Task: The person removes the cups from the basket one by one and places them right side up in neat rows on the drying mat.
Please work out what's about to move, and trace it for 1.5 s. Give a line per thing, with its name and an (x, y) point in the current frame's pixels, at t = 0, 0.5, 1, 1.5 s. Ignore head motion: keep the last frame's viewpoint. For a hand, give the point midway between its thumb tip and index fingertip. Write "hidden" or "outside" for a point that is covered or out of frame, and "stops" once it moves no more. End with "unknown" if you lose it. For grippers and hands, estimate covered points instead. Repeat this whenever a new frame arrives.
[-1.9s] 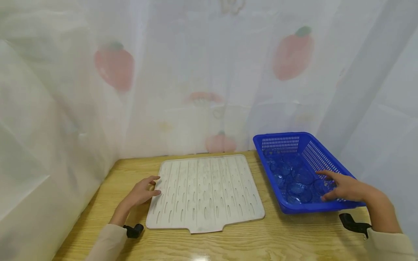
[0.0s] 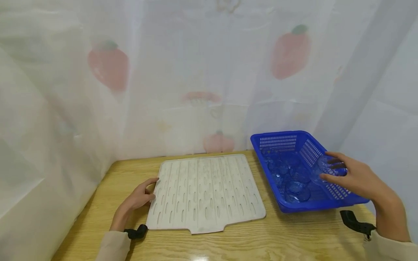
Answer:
clear blue glass cup: (326, 169) (311, 162) (288, 161) (270, 158)
right hand: (325, 165) (308, 159) (285, 155) (265, 154)

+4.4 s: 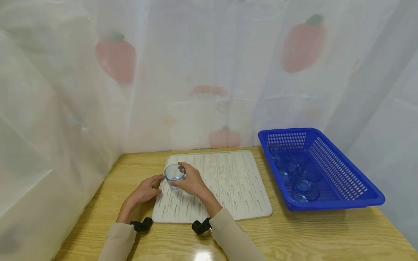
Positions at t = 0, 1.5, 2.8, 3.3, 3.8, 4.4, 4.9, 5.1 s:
clear blue glass cup: (304, 191) (304, 191) (304, 191) (304, 191) (304, 189) (306, 186) (311, 176) (310, 172)
right hand: (172, 173) (182, 168) (285, 176) (300, 187) (299, 190) (303, 188) (308, 175) (307, 171)

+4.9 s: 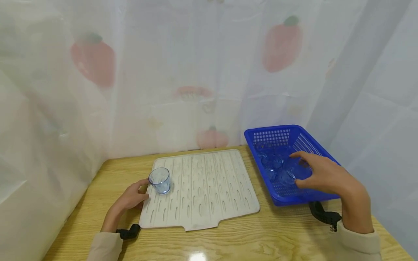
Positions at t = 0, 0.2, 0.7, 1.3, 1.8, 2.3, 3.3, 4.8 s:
clear blue glass cup: (294, 172) (293, 168) (288, 162) (278, 156) (263, 157) (245, 157) (203, 166) (155, 202)
right hand: (291, 171) (291, 167) (286, 158) (276, 153) (258, 155) (240, 156) (196, 165) (147, 200)

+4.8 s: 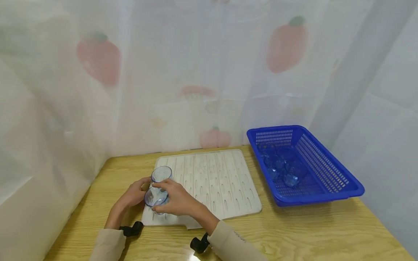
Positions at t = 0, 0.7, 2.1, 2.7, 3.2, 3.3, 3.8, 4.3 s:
right hand: (150, 198) (150, 199) (165, 187) (182, 187) (205, 177) (211, 173) (249, 157) (281, 148)

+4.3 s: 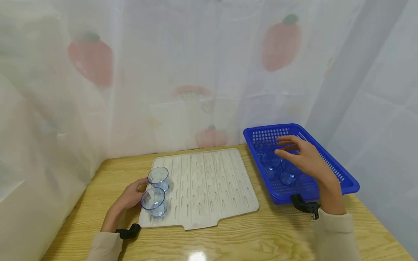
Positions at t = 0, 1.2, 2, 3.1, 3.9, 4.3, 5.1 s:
clear blue glass cup: (290, 174) (290, 174) (292, 176) (292, 167) (290, 155) (282, 153) (252, 154)
right hand: (277, 147) (285, 165) (286, 171) (287, 164) (288, 150) (280, 148) (249, 151)

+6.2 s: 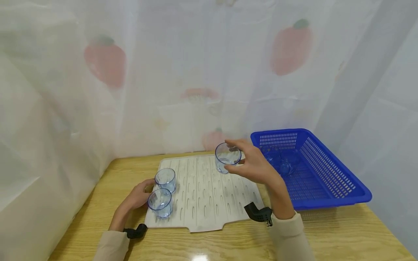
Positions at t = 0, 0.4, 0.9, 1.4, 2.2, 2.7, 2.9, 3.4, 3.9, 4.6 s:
clear blue glass cup: (228, 157) (219, 158) (204, 162) (196, 165) (190, 176) stops
right hand: (224, 154) (215, 155) (200, 158) (192, 161) (186, 171) stops

